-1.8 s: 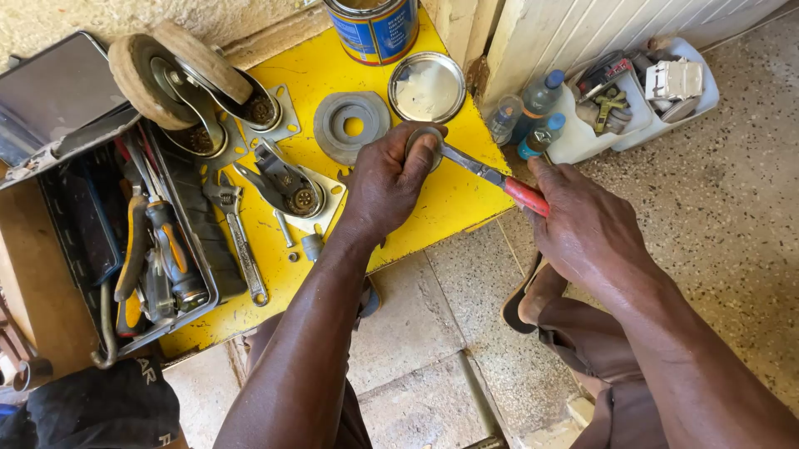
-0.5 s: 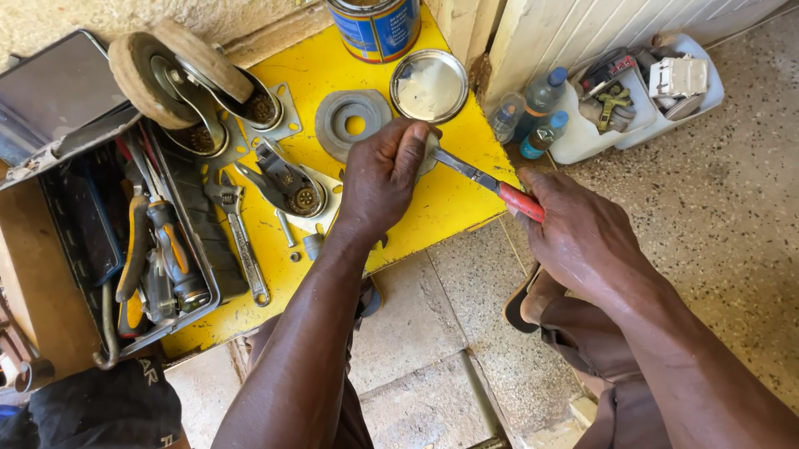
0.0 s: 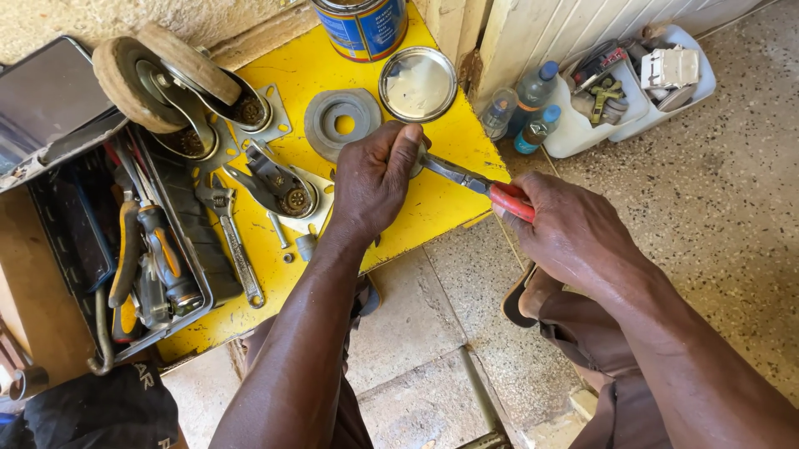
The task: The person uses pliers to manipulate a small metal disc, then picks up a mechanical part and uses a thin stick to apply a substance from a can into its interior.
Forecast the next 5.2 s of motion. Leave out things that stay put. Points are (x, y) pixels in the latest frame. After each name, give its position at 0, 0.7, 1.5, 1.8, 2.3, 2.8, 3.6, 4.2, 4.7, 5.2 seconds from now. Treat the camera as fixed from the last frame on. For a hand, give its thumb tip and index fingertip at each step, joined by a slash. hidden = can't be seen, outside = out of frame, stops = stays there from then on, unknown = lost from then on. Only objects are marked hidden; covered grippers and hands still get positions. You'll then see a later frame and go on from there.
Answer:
red-handled pliers: (497, 192) (499, 192) (510, 194) (500, 201) (471, 222) (458, 224) (478, 201) (470, 223) (464, 228) (454, 227)
small metal disc with centre hole: (417, 158) (403, 157) (413, 145) (417, 153) (393, 161) (390, 159) (398, 159) (390, 142) (393, 154) (391, 151)
left hand: (412, 123)/(426, 143) (399, 122)/(419, 126) (419, 147)/(429, 118) (422, 136)/(440, 127) (350, 123)/(423, 149) (345, 113)/(414, 143) (391, 128)/(434, 144) (371, 110)/(409, 115) (364, 106)/(408, 136) (357, 109)/(408, 133)
right hand: (505, 211)/(512, 191) (503, 206)/(498, 176) (516, 208)/(529, 217) (508, 215)/(513, 219) (477, 236)/(475, 240) (467, 241)/(468, 248) (488, 229)/(498, 193) (468, 246)/(463, 263) (460, 247)/(458, 254) (457, 248)/(453, 258)

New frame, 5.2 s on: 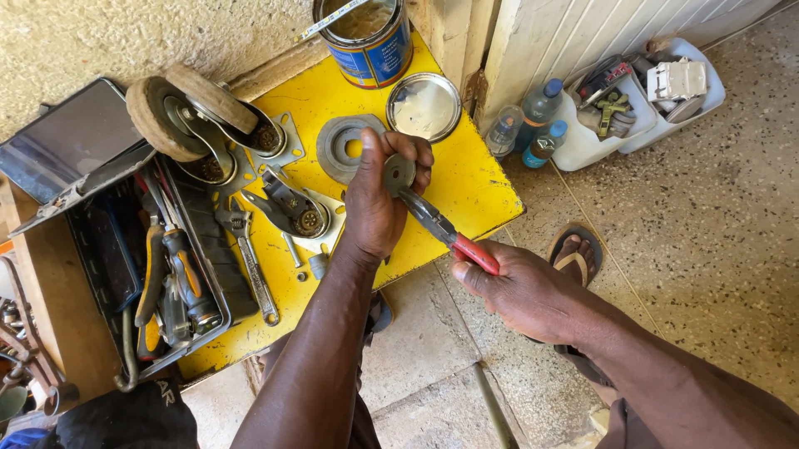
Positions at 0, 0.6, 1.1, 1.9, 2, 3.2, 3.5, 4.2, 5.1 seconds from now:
red-handled pliers: (461, 244) (462, 243) (458, 250) (447, 251) (452, 253) (467, 240) (457, 239) (493, 231) (486, 228)
small metal disc with centre hole: (397, 173) (402, 177) (398, 177) (384, 174) (378, 174) (398, 184) (388, 179) (401, 181) (403, 187)
left hand: (364, 135)/(413, 155) (390, 142)/(420, 164) (361, 138)/(420, 166) (339, 132)/(391, 167) (333, 134)/(391, 163) (371, 138)/(409, 174) (356, 133)/(397, 168) (366, 133)/(429, 162) (371, 132)/(439, 175)
right hand: (463, 265)/(460, 275) (462, 258)/(470, 266) (460, 268)/(453, 274) (452, 271)/(442, 277) (465, 279)/(448, 278) (470, 254)/(465, 261) (464, 255)/(459, 259) (493, 245)/(493, 241) (487, 248)/(492, 230)

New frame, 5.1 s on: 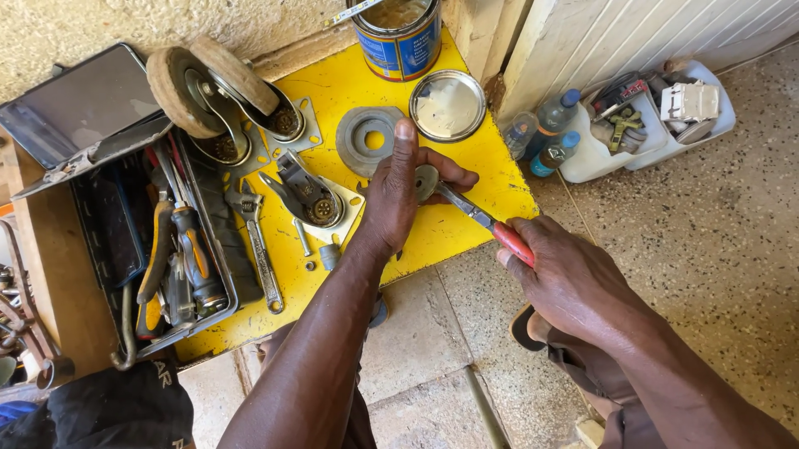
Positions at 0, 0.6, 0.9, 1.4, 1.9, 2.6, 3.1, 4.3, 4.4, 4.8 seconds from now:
left hand: (399, 123)/(461, 173) (408, 123)/(461, 171) (413, 125)/(464, 172) (447, 143)/(469, 135) (426, 144)/(441, 165) (364, 130)/(432, 153) (405, 133)/(447, 169) (363, 125)/(437, 143) (368, 125)/(441, 148) (403, 128)/(446, 161)
right hand: (501, 251)/(506, 234) (500, 254)/(502, 235) (498, 258)/(501, 237) (497, 252)/(502, 240) (496, 259)/(503, 250) (502, 258)/(498, 259) (498, 261)/(501, 256) (509, 246)/(510, 232) (509, 249)/(507, 232) (505, 249)/(503, 234)

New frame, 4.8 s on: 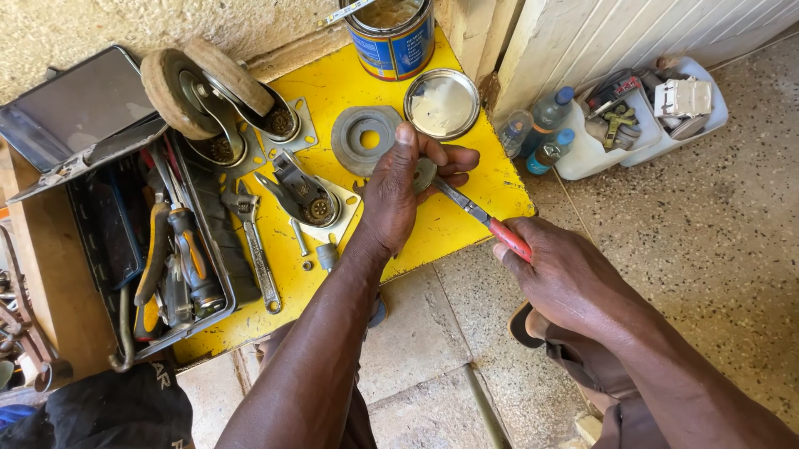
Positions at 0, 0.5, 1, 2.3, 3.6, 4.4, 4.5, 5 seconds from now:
red-handled pliers: (497, 228) (500, 228) (496, 231) (521, 238) (492, 235) (495, 242) (495, 237) (490, 212)
small metal disc with centre hole: (423, 173) (421, 178) (428, 180) (414, 156) (424, 160) (422, 180) (418, 177) (375, 162)
left hand: (398, 127)/(442, 159) (381, 126)/(441, 159) (408, 130)/(449, 164) (385, 122)/(440, 137) (413, 134)/(445, 135) (403, 128)/(432, 168) (393, 124)/(428, 161) (339, 121)/(387, 138)
right hand: (502, 246)/(500, 231) (505, 247)/(503, 228) (500, 253)/(499, 232) (505, 268)/(496, 265) (495, 263)/(481, 253) (496, 263)/(489, 251) (488, 259)/(483, 233) (485, 249)/(496, 204)

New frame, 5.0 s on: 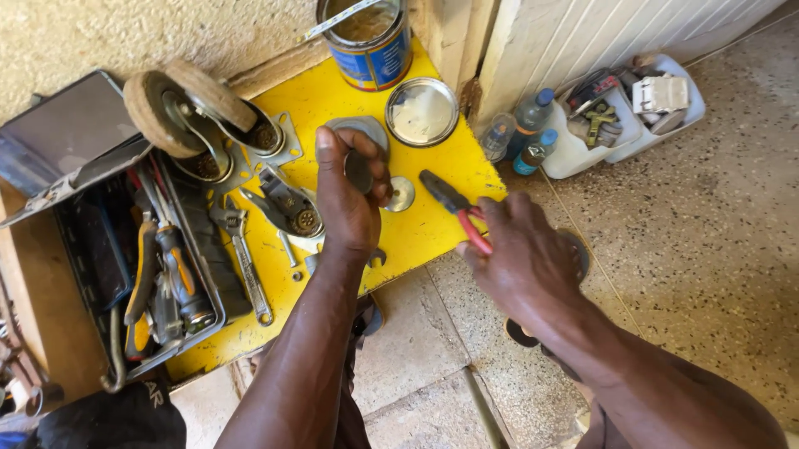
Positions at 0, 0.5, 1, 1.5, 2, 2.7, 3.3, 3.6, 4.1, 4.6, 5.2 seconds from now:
red-handled pliers: (468, 216) (444, 206) (448, 231) stops
small metal disc with centre hole: (358, 172) (409, 167) (415, 206) (439, 150) (462, 148) (445, 178) (435, 180) (442, 173) (433, 180) (428, 186) (437, 183)
small metal disc with centre hole: (399, 193) (399, 193) (399, 193) (399, 193) (400, 202) (407, 186) (425, 175) (421, 173) (425, 180) (424, 186) (431, 184)
left hand: (321, 134)/(369, 148) (418, 179)/(408, 119) (401, 214)/(395, 185) (384, 190)/(385, 167) (410, 217)/(385, 178) (400, 193)/(407, 152) (420, 189)/(421, 155) (427, 197)/(414, 149) (441, 208)/(422, 156) (441, 211)/(422, 169) (423, 192)/(425, 163)
right hand: (472, 252)/(480, 207) (438, 227)/(452, 184) (414, 234)/(422, 179) (437, 182)/(438, 125) (476, 170)/(455, 116) (454, 204)/(440, 153) (438, 214)/(431, 159) (440, 204)/(440, 146) (436, 209)/(432, 155) (429, 212)/(423, 162) (436, 213)/(433, 155)

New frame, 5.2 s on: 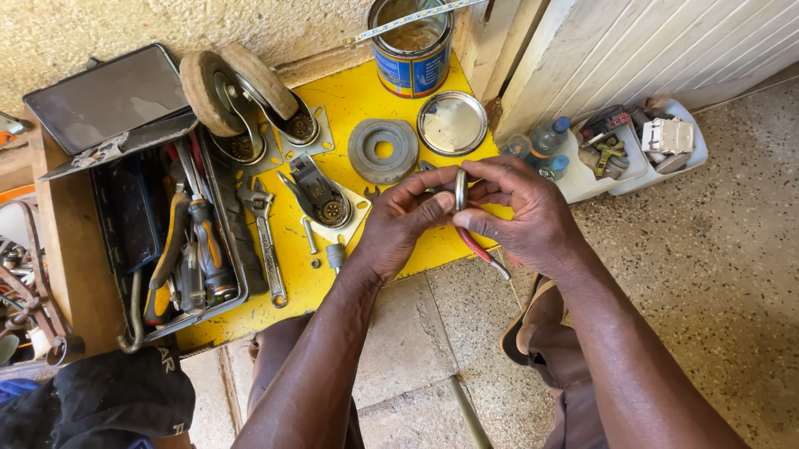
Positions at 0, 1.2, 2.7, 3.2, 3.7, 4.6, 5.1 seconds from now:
left hand: (450, 197)/(453, 171) (446, 193)/(449, 173) (441, 178)/(440, 207) (441, 179)/(442, 204) (460, 203)/(453, 178) (463, 213)/(453, 164) (460, 211)/(459, 166)
right hand: (460, 219)/(464, 164) (456, 210)/(465, 186) (455, 223)/(459, 196) (450, 224)/(464, 193) (457, 215)/(474, 183) (481, 197)/(470, 190) (464, 209)/(466, 192)

